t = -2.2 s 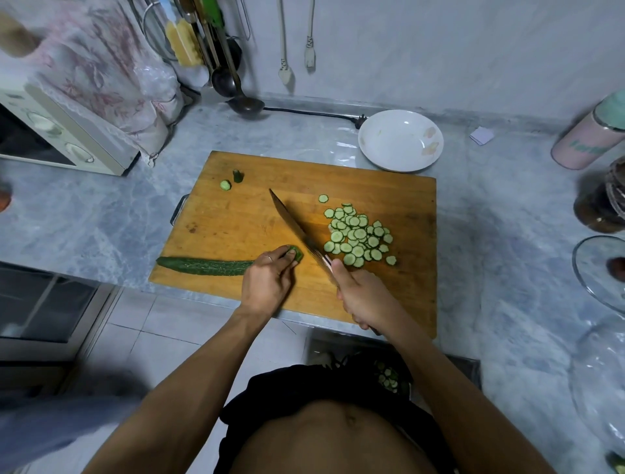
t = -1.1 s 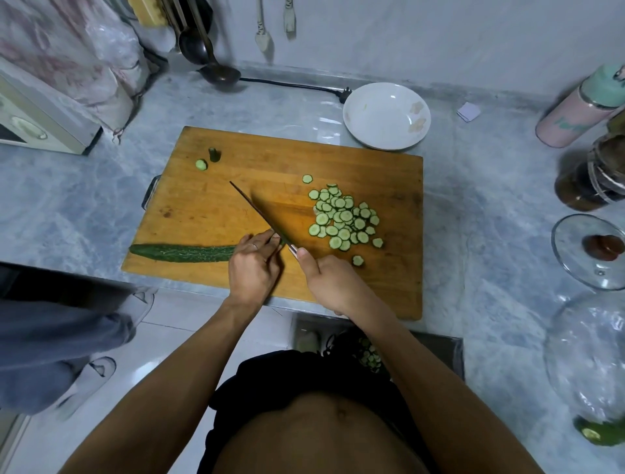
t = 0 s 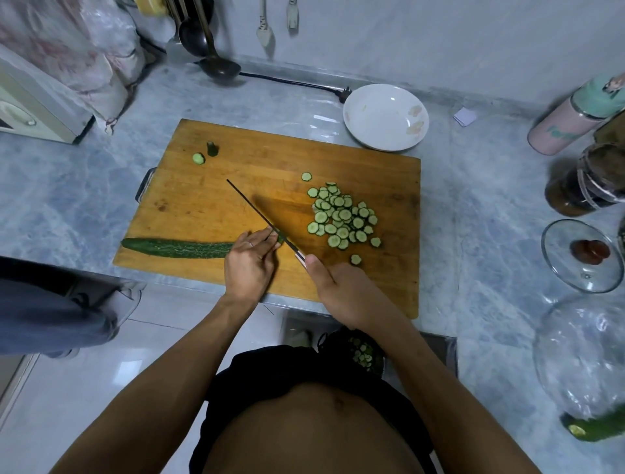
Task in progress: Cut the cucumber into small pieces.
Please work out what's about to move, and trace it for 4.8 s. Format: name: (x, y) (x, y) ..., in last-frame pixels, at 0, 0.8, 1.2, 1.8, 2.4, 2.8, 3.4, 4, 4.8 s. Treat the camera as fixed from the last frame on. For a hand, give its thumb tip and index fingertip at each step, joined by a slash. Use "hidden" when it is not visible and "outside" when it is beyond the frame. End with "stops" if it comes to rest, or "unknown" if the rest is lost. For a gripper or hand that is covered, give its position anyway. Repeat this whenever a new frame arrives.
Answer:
kitchen knife: (274, 229) (278, 215) (271, 226) (269, 228) (284, 216) (269, 226) (268, 230) (262, 226) (278, 216)
right hand: (308, 253)/(327, 300) (306, 242)/(315, 285) (307, 253)/(328, 296) (302, 253)/(320, 298) (310, 239)/(316, 284) (306, 249)/(326, 296) (301, 252)/(323, 298) (297, 252)/(320, 295) (306, 240)/(321, 283)

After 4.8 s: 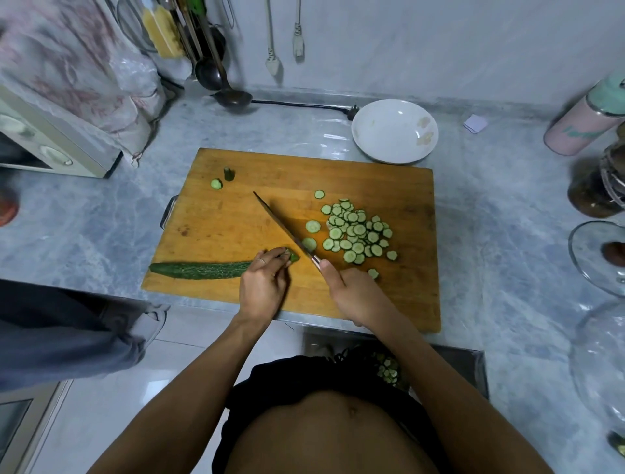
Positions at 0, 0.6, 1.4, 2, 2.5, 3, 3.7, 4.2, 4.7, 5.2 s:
kitchen knife: (293, 236) (281, 246) (279, 242) (296, 242) (285, 251) (285, 250) (292, 239) (280, 252) (280, 249) (283, 242)
right hand: (321, 258)/(339, 300) (317, 272)/(340, 314) (309, 264)/(330, 305) (325, 267)/(344, 309) (320, 278)/(342, 320) (319, 273)/(342, 317) (323, 266)/(335, 310) (316, 279)/(337, 319) (313, 273)/(334, 313) (313, 264)/(328, 307)

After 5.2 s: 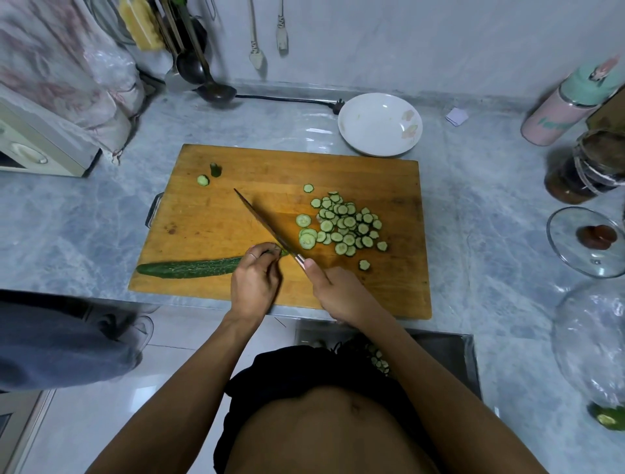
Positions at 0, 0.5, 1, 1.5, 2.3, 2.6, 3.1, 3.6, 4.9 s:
kitchen knife: (275, 235) (275, 242) (268, 244) (266, 239) (292, 225) (276, 235) (276, 243) (274, 237) (278, 237)
right hand: (306, 256)/(322, 298) (312, 265)/(323, 310) (301, 270)/(324, 310) (293, 264)/(310, 305) (324, 248)/(329, 291) (310, 261)/(322, 307) (308, 269)/(331, 308) (302, 264)/(320, 302) (311, 265)/(329, 309)

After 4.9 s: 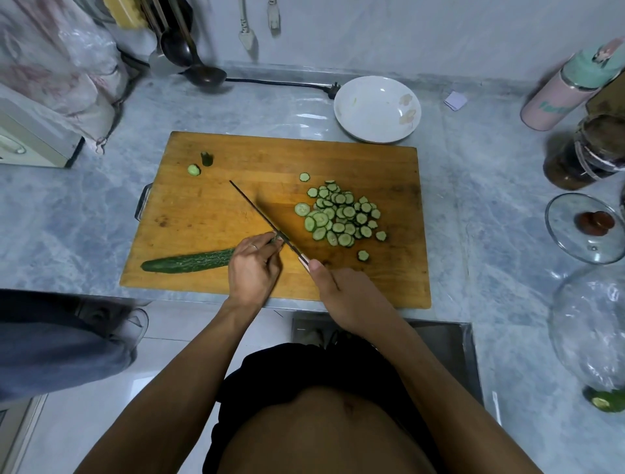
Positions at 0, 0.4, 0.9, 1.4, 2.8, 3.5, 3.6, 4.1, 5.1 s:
kitchen knife: (276, 230) (278, 231) (271, 227) (303, 213) (293, 217) (284, 221) (281, 222) (279, 218) (303, 207)
long green cucumber: (213, 259) (212, 259) (211, 258) (215, 258) (217, 260) (222, 258) (221, 259) (220, 258) (220, 243)
left hand: (271, 256)/(281, 245) (270, 254)/(281, 244) (269, 254)/(280, 245) (269, 253)/(277, 240) (272, 252)/(280, 239) (276, 248)/(285, 237) (275, 249)/(285, 237) (274, 249)/(284, 237) (269, 253)/(291, 232)
right hand: (311, 258)/(330, 303) (313, 259)/(330, 302) (300, 254)/(316, 293) (329, 237)/(337, 283) (320, 244)/(333, 290) (319, 249)/(338, 293) (317, 250)/(339, 292) (307, 245)/(322, 288) (328, 240)/(338, 285)

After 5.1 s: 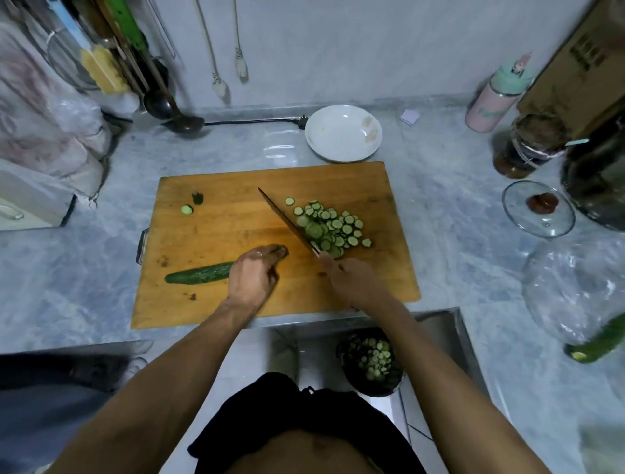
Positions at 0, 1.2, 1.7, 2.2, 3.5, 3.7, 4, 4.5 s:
kitchen knife: (295, 227) (322, 252) (325, 246) (319, 212) (278, 240) (277, 242) (279, 244) (284, 239)
long green cucumber: (224, 271) (202, 272) (202, 272) (214, 262) (222, 267) stops
left hand: (268, 273)/(286, 251) (332, 232)/(350, 231) (303, 222)/(321, 224) (272, 233)/(284, 227) (275, 260)/(280, 256) (276, 259)/(280, 259) (276, 260)/(280, 261) (276, 259)/(282, 252)
right hand: (321, 251)/(335, 290) (335, 274)/(363, 276) (335, 273)/(363, 280) (337, 247)/(354, 282) (303, 268)/(316, 302) (304, 274)/(315, 308) (305, 275)/(314, 310) (307, 261)/(314, 300)

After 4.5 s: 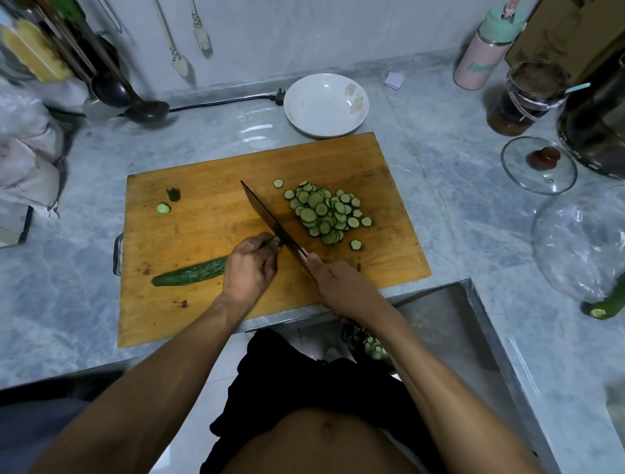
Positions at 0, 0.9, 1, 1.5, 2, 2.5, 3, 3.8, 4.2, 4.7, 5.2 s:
kitchen knife: (279, 229) (279, 230) (280, 231) (282, 229) (296, 218) (284, 229) (300, 239) (276, 228) (266, 235) (266, 238) (259, 232)
long green cucumber: (217, 267) (216, 267) (216, 267) (216, 269) (216, 269) (198, 276) stops
left hand: (272, 252)/(278, 243) (269, 253)/(274, 241) (269, 252)/(274, 241) (268, 254)/(275, 241) (266, 255)/(274, 239) (251, 237)/(260, 225) (281, 211)/(294, 202) (257, 255)/(262, 243) stops
right hand: (309, 250)/(322, 292) (312, 258)/(330, 297) (313, 258)/(333, 297) (314, 246)/(332, 290) (323, 233)/(341, 275) (319, 260)/(347, 273) (320, 265)/(342, 262) (307, 254)/(329, 287) (299, 260)/(319, 297) (303, 263)/(325, 300) (292, 255)/(303, 292)

